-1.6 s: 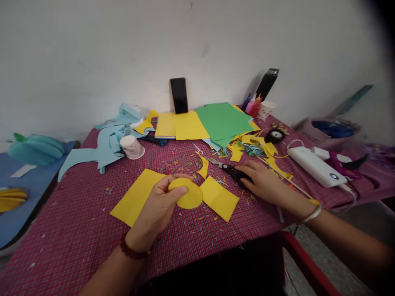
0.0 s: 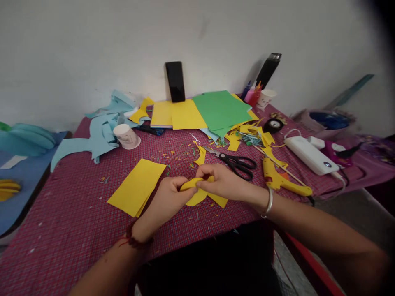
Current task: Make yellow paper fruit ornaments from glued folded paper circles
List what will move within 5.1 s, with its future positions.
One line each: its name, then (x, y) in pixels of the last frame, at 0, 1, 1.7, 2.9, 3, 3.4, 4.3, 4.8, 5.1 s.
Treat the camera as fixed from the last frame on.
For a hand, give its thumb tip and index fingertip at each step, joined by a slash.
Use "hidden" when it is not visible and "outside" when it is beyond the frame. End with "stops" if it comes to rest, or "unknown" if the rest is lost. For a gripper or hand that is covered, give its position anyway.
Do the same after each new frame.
black-handled scissors: (232, 162) (232, 160) (218, 187) (217, 189) (217, 189) (218, 184) (237, 156) stops
stack of yellow paper circles: (194, 185) (183, 181) (179, 181) (179, 184) (179, 184) (180, 184) (186, 190) (186, 171) (185, 173)
left hand: (198, 188)/(187, 197) (188, 175)/(186, 173) (186, 173)/(184, 171) unknown
right hand: (197, 184)/(201, 185) (241, 167)/(230, 154) (226, 204)/(204, 181) (221, 205)/(204, 184) (220, 204)/(204, 184) (219, 193)/(207, 176) (190, 183)/(193, 181) (192, 167)/(195, 165) (189, 173)/(192, 173)

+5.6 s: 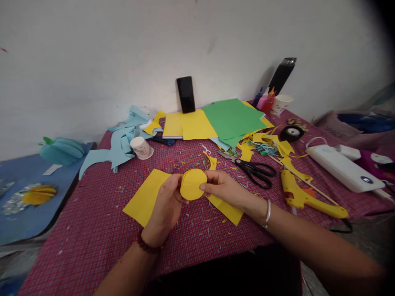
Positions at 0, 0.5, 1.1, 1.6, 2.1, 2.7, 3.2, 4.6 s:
stack of yellow paper circles: (193, 184) (193, 184) (194, 182) (195, 185) (196, 190) (196, 187) (196, 189) (201, 200)
left hand: (177, 176)/(187, 178) (182, 176)/(188, 179) (185, 180)/(183, 172) (193, 182)/(188, 177) (191, 189)/(189, 186) (195, 181)/(194, 188) (195, 187)/(193, 195) (198, 191)/(195, 205)
right hand: (197, 189)/(199, 186) (198, 188)/(200, 187) (198, 188)/(198, 185) (202, 188)/(201, 187) (204, 188)/(201, 184) (209, 185)/(203, 189) (200, 189)/(206, 196) (199, 194)/(220, 199)

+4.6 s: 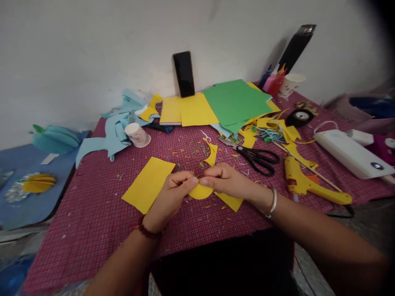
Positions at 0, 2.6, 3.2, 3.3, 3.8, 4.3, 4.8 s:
stack of yellow paper circles: (200, 188) (184, 143) stops
creased yellow paper sheet: (230, 198) (190, 148) (213, 174) (212, 176) (203, 171) (199, 185) (201, 173)
left hand: (197, 179)/(194, 192) (156, 196)/(154, 180) (209, 181)/(208, 190) (207, 185)/(205, 197) (177, 176)/(196, 182) (205, 197)/(199, 183) (183, 188)/(194, 179)
right hand: (198, 182)/(220, 187) (205, 151)/(209, 150) (214, 179)/(213, 176) (211, 181)/(210, 179) (212, 175)/(208, 171) (212, 181)/(212, 184) (214, 178)/(211, 175)

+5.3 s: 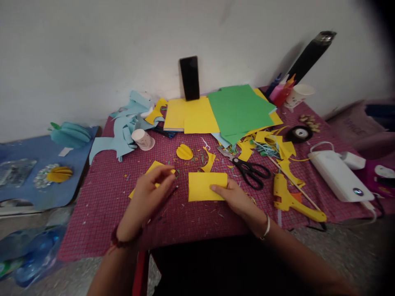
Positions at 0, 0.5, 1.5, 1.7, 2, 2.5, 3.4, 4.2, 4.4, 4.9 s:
creased yellow paper sheet: (207, 186) (212, 179) (208, 196) (207, 206) (202, 207) (201, 199) stops
left hand: (177, 177)/(179, 171) (185, 173)/(186, 169) (204, 206)/(205, 204) (200, 205)/(197, 192) (196, 198)/(195, 194) (196, 199)/(195, 192) (191, 195)/(195, 191) (199, 202)/(198, 195) stops
right hand: (210, 188)/(207, 185) (219, 177)/(215, 175) (226, 187)/(212, 185) (234, 180)/(213, 180) (212, 197)/(206, 195) (210, 192)/(206, 194) (209, 191)/(205, 188) (215, 182)/(210, 186) (219, 178)/(211, 184) (218, 179)/(213, 187)

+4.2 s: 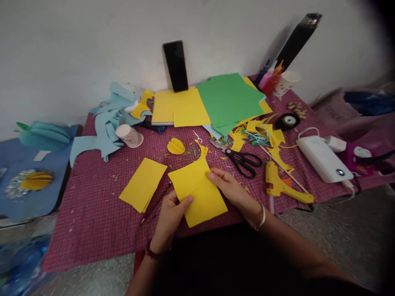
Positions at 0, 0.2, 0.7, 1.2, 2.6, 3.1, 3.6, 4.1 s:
stack of yellow paper circles: (176, 146) (176, 146) (176, 146) (176, 146) (177, 147) (174, 191) (152, 196) (115, 188)
creased yellow paper sheet: (197, 192) (197, 192) (197, 192) (196, 196) (215, 170) (214, 181) (205, 175) (206, 179)
left hand: (194, 197)/(192, 189) (193, 196)/(192, 188) (193, 196)/(192, 188) (189, 194)/(187, 185) (177, 146)/(174, 143) (179, 185)/(168, 176) (154, 192)/(155, 184) (111, 182)/(99, 176)
right hand: (208, 175)/(203, 180) (212, 170)/(205, 178) (210, 171)/(206, 180) (201, 187)/(197, 183) (218, 169)/(214, 163) (220, 179)/(214, 170) (209, 173)/(207, 167) (210, 176)/(209, 169)

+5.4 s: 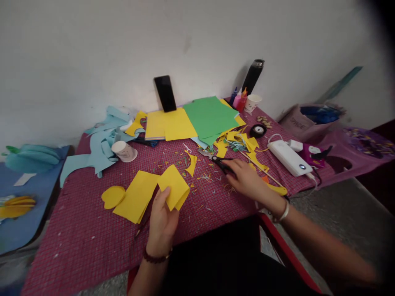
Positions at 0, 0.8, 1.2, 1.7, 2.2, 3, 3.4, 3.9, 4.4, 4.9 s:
black-handled scissors: (220, 164) (216, 186) (214, 205) (212, 205) (210, 207) (213, 201) (209, 162) (219, 162) stops
creased yellow paper sheet: (174, 187) (159, 182) (163, 187) (168, 195) (170, 193) (186, 202) (163, 184) (170, 182) (180, 162) (191, 150)
small yellow paper piece: hidden hidden hidden hidden hidden hidden hidden hidden (155, 167) (161, 153)
left hand: (171, 187)/(170, 182) (153, 185)/(150, 176) (157, 189)/(152, 184) (161, 199)/(159, 196) (162, 196)/(161, 195) (184, 203)/(182, 200) (169, 192)/(169, 195) (172, 192)/(171, 198) (158, 170)/(164, 176) (156, 157)/(155, 153)

